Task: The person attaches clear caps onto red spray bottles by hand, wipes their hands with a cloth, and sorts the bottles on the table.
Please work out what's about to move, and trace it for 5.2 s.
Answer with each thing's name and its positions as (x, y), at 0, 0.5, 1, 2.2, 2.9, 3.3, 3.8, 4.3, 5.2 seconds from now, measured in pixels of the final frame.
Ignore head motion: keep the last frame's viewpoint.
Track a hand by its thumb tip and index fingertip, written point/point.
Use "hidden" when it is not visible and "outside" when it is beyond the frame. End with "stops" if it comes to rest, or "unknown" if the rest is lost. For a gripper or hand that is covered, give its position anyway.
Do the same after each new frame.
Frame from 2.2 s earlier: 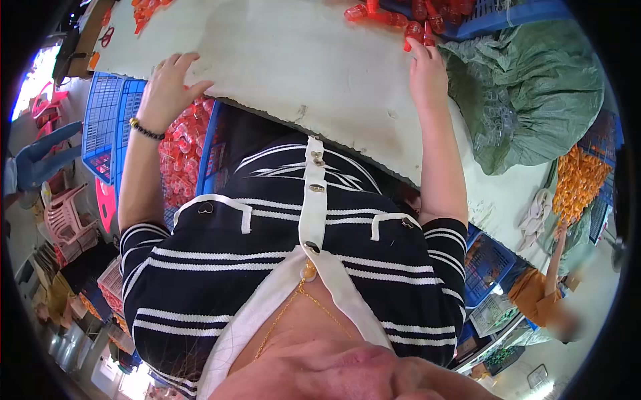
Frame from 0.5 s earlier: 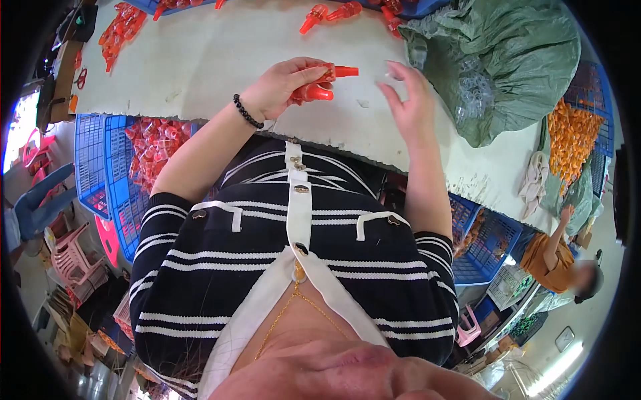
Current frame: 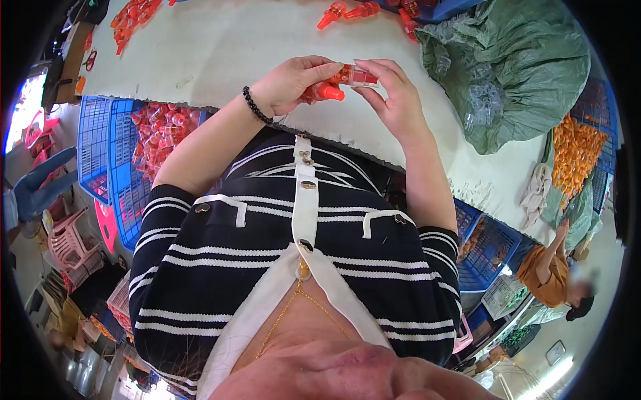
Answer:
red spray bottle: (324, 92) (321, 80) (319, 68) (330, 77) (170, 94) hidden hidden hidden hidden
red spray bottle: (347, 75) (347, 84) (321, 47) (322, 43) (179, 82) hidden hidden hidden hidden
red spray bottle: (332, 14) (332, 14) (332, 14) (332, 14) (332, 14) (332, 14) (329, 34) (328, 50) (337, 68)
red spray bottle: (363, 11) (363, 11) (363, 11) (363, 11) (363, 11) (355, 13) (372, 30) (330, 74) (319, 89)
clear plastic cap: (363, 76) (360, 85) (336, 39) (343, 33) (196, 72) hidden hidden hidden hidden
left hand: (333, 64)/(341, 73) (341, 92)/(350, 75) (318, 43)/(320, 48) (328, 51)/(318, 41) (180, 98)/(171, 80) (261, 36)/(256, 14) (333, 23)/(325, 10) (335, 53)/(338, 55) (324, 55)/(337, 74)
right hand: (358, 88)/(360, 64) (365, 75)/(350, 86) (444, 60)/(463, 64) (324, 79)/(332, 70) (348, 59)/(347, 58) (358, 17)/(355, 6) (381, 38)/(384, 30) (445, 47)/(450, 46) (360, 75)/(363, 54)

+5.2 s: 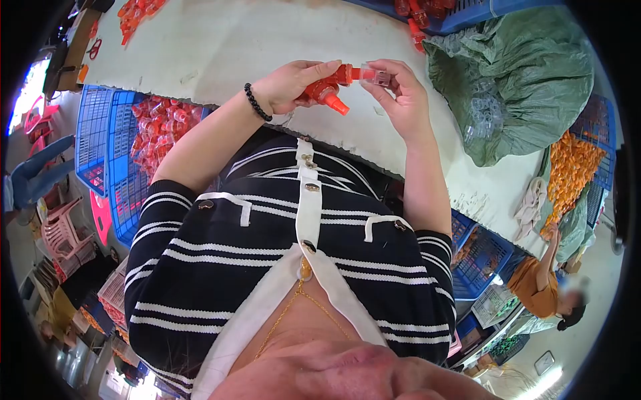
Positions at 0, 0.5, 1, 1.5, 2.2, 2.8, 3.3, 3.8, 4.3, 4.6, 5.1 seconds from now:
red spray bottle: (346, 75) (339, 77) (333, 58) (339, 58) (331, 71) (145, 112) hidden hidden hidden hidden hidden
red spray bottle: (325, 95) (333, 95) (327, 82) (336, 79) (325, 94) (144, 125) hidden hidden hidden hidden hidden
red spray bottle: hidden hidden hidden hidden hidden hidden hidden hidden (208, 17) (238, 33) (310, 39)
red spray bottle: hidden hidden hidden hidden hidden hidden hidden outside (215, 42) (245, 41) (312, 46)
red spray bottle: hidden hidden hidden hidden hidden hidden hidden hidden (284, 32) (284, 32) (318, 74)
clear plastic cap: (375, 76) (356, 78) (349, 54) (354, 53) (356, 63) (155, 98) hidden hidden hidden hidden hidden
clear plastic cap: hidden hidden (482, 101) (377, 83) hidden hidden hidden hidden hidden hidden hidden
left hand: (334, 62)/(345, 81) (343, 85)/(341, 63) (333, 56)/(332, 60) (338, 51)/(340, 63) (330, 78)/(323, 56) (158, 112)/(146, 99) outside (265, 6)/outside (219, 20)/(208, 16) (241, 34)/(229, 28) (299, 43)/(307, 42)
right hand: (368, 84)/(372, 64) (359, 81)/(360, 70) (483, 104)/(494, 99) (379, 92)/(390, 67) (345, 80)/(331, 84) (341, 89)/(334, 85) (333, 96)/(329, 89) (341, 104)/(336, 98) (341, 105)/(338, 98) (328, 105)/(326, 94) (322, 92)/(327, 83)

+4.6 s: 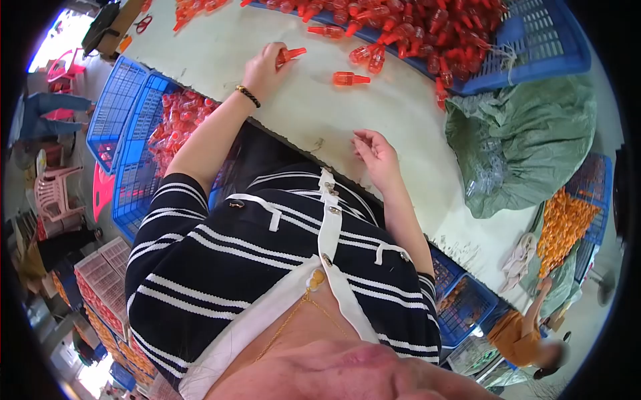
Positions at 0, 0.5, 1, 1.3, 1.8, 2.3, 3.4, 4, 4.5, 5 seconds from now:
red spray bottle: (286, 56) (352, 80) stops
red spray bottle: (298, 66) (357, 88) (364, 116) (369, 116) (390, 138) (391, 144) (410, 131) (427, 154) hidden hidden
red spray bottle: (349, 79) (363, 114) (370, 134) (367, 134) (389, 153) (402, 164) (416, 162) (438, 190) hidden hidden
off-white cloth: (519, 260) (519, 260) (519, 260) (519, 260) (519, 260) (519, 260) (519, 260) (519, 260) (512, 271) (453, 224)
clear plastic cap: hidden hidden hidden hidden (401, 146) (402, 150) (423, 132) (439, 158) hidden hidden
clear plastic cap: hidden hidden hidden hidden hidden hidden (414, 160) (416, 178) hidden hidden
left hand: (294, 59)/(285, 50) (348, 83)/(353, 83) (362, 113)/(363, 115) (364, 110)/(367, 113) (386, 127)/(387, 135) (393, 147)/(401, 131) (414, 124)/(406, 132) (421, 158)/(425, 141) (176, 95)/(158, 93) (405, 185)/(424, 160)
right hand: (357, 143)/(355, 132) (355, 130)/(359, 123) (422, 143)/(430, 133) (482, 171)/(488, 166) (410, 153)/(422, 137) (404, 148)/(398, 143) (407, 164)/(419, 148) (447, 182)/(431, 173) (495, 274)/(497, 274) (459, 223)/(461, 210)

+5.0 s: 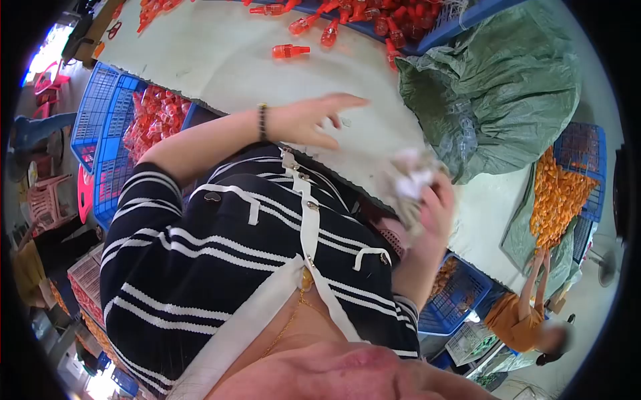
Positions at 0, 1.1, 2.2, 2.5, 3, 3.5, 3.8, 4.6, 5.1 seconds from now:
red spray bottle: (288, 51) (288, 51) (288, 51) (288, 51) (288, 51) (288, 51) (291, 52) (304, 71) (309, 84)
red spray bottle: (393, 55) (393, 55) (393, 55) (393, 55) (393, 55) (392, 46) (371, 66) (298, 87) (304, 101)
off-white cloth: (413, 188) (365, 105) (342, 129) (424, 191) (501, 216) stops
green plastic bag of caps: (491, 95) (491, 95) (491, 95) (491, 95) (491, 95) (491, 95) (491, 95) (486, 110) (480, 118)
left hand: (341, 142)/(363, 115) (302, 104)/(312, 75) (338, 99)/(364, 114) (349, 147)/(369, 160) (146, 298)/(293, 339) (117, 258)/(235, 314) (289, 51)/(289, 33) (297, 64)/(308, 68) (302, 76)/(316, 82)
right hand: (423, 189)/(423, 173) (338, 66)/(342, 51) (346, 104)/(353, 85) (473, 192)/(473, 180) (514, 154)/(528, 149) (382, 55)/(389, 46) (370, 67)/(374, 60) (470, 111)/(487, 107) (473, 122)/(489, 126)

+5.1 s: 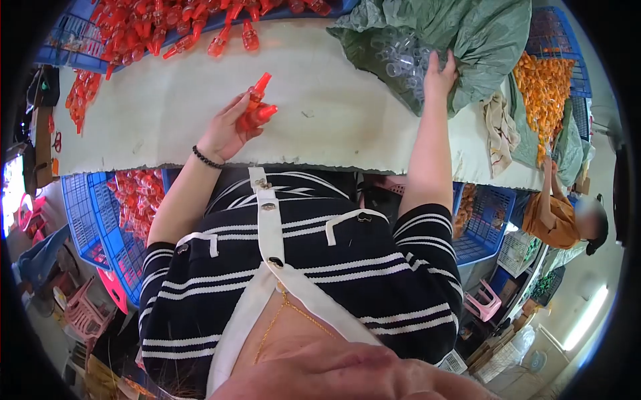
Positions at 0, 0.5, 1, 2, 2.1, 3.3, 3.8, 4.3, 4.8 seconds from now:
red spray bottle: (255, 94) (259, 95) (253, 93) (269, 96) (269, 97) (193, 110) (154, 110) (170, 92) (175, 97)
red spray bottle: (258, 115) (259, 119) (254, 115) (263, 120) (262, 121) (205, 134) (168, 120) (187, 107) (192, 116)
green plastic bag of caps: (438, 48) (422, 29) stops
bunch of clear plastic caps: hidden (357, 62) (311, 75) (312, 78) (309, 76) (300, 86) stops
clear plastic cap: hidden hidden hidden (295, 86) (293, 85) (195, 99) (144, 103) (164, 80) (170, 83)
clear plastic cap: hidden hidden hidden (231, 79) (231, 79) (231, 79) (171, 69) (185, 104) hidden
left hand: (243, 96)/(259, 93) (246, 98)/(261, 96) (237, 97)/(250, 95) (250, 97)/(264, 96) (250, 98)/(262, 97) (184, 121)/(185, 110) (141, 121)/(155, 116) (157, 98)/(162, 97) (168, 110)/(152, 105)
right hand: (432, 54)/(450, 50) (337, 82)/(344, 59) (301, 104)/(296, 81) (305, 91)/(314, 68) (299, 86)/(306, 64) (215, 93)/(215, 80) (175, 74)/(162, 62) (186, 115)/(172, 99) (185, 119)/(188, 114)

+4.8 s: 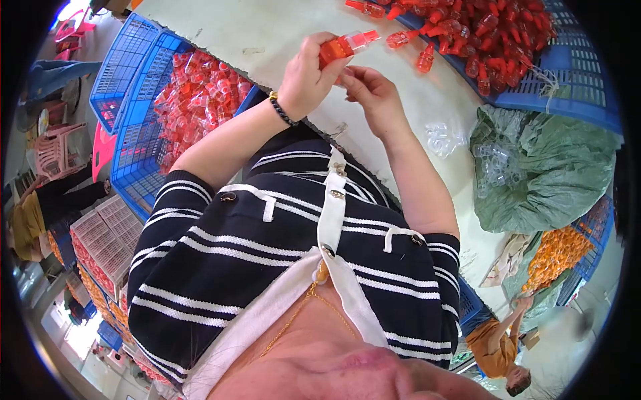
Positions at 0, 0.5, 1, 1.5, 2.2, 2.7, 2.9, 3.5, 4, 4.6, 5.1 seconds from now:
red spray bottle: (401, 39) (401, 39) (406, 44) (403, 78) (410, 108) (406, 116) (412, 129) (414, 122) (406, 95) (405, 91) (388, 113)
red spray bottle: (425, 59) (425, 59) (423, 70) (392, 95) (390, 123) (394, 129) (396, 131) (401, 138) (396, 108) (396, 109) (377, 122)
clear plastic cap: hidden hidden hidden (468, 130) (433, 117) (415, 120) (421, 132) (429, 130) (419, 95) (419, 92) (409, 113)
clear plastic cap: hidden hidden hidden hidden hidden hidden hidden hidden (480, 152) (412, 114) hidden
left hand: (340, 56)/(330, 37) (212, 60)/(196, 44) (408, 50)/(403, 34) (396, 71)/(398, 77) (407, 95)/(406, 107) (402, 122)/(417, 107) (403, 131)/(419, 117) (414, 129)/(413, 111) (403, 82)/(403, 93) (404, 83)/(400, 96) (379, 124)/(391, 98)
right hand: (343, 77)/(342, 72) (430, 59)/(440, 59) (420, 67)/(425, 67) (457, 126)/(470, 116) (424, 123)/(431, 107) (420, 117)/(413, 111) (427, 122)/(414, 123) (422, 131)/(425, 117) (474, 147)/(489, 140) (400, 121)/(410, 103) (387, 110)/(371, 116)

